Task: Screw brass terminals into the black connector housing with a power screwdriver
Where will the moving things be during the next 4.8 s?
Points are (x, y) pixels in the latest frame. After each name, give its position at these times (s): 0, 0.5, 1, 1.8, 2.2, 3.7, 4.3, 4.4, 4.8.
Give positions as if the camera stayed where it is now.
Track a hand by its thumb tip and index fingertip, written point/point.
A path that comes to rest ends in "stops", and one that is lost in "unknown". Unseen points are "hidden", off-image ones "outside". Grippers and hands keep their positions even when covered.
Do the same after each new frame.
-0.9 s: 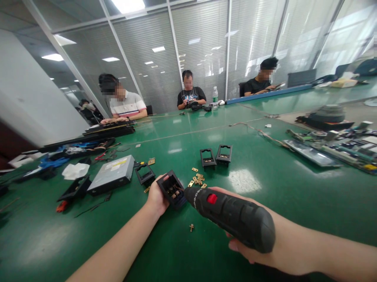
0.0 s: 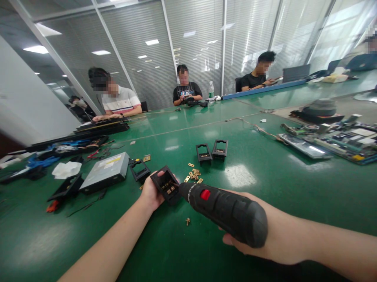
right hand: (230, 245)/(208, 208) (231, 260)/(229, 241) (229, 259)/(228, 242) (231, 258)/(230, 245) (230, 260)/(229, 244) (229, 266)/(214, 237) (229, 261)/(228, 241) (230, 260)/(231, 243) (228, 262)/(224, 243)

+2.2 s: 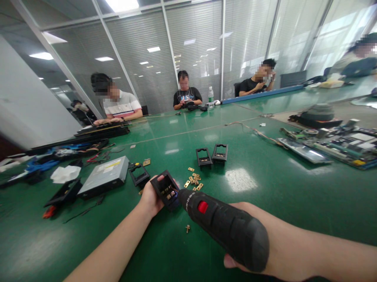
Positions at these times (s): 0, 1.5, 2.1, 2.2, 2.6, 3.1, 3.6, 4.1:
right hand: (232, 271)/(231, 254) (231, 279)/(215, 246) (231, 272)/(230, 250) (232, 271)/(233, 253) (230, 274)/(226, 252) (229, 270)/(227, 248) (231, 272)/(229, 252) (228, 271)/(218, 250)

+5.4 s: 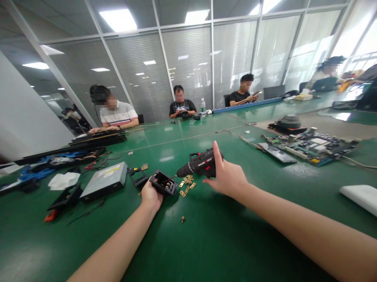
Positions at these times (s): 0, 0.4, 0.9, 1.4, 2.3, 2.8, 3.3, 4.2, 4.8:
left hand: (158, 178)/(158, 175) (157, 178)/(157, 176) (158, 179)/(158, 176) (157, 177)/(161, 175) (159, 177)/(161, 174) (159, 178)/(160, 174) (157, 178)/(160, 175) (156, 177)/(159, 176) (149, 172)/(157, 175)
right hand: (207, 180)/(216, 143) (208, 170)/(213, 141) (206, 163)/(211, 139) (207, 164)/(211, 139) (207, 163)/(211, 139) (207, 164)/(213, 140) (206, 165)/(212, 141) (205, 167)/(213, 142) (204, 167)/(211, 143)

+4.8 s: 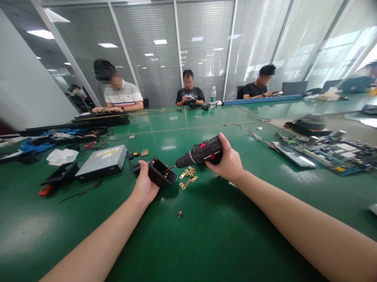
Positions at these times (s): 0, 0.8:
left hand: (147, 158)/(156, 162) (156, 166)/(155, 167)

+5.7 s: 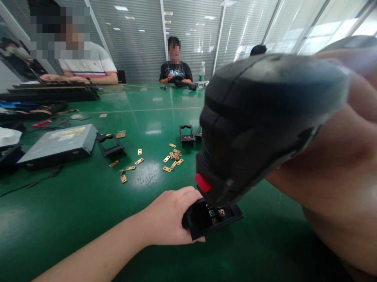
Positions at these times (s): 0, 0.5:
black power screwdriver: (253, 125) (246, 129)
right hand: (259, 114)/(244, 116) (270, 107)/(241, 109)

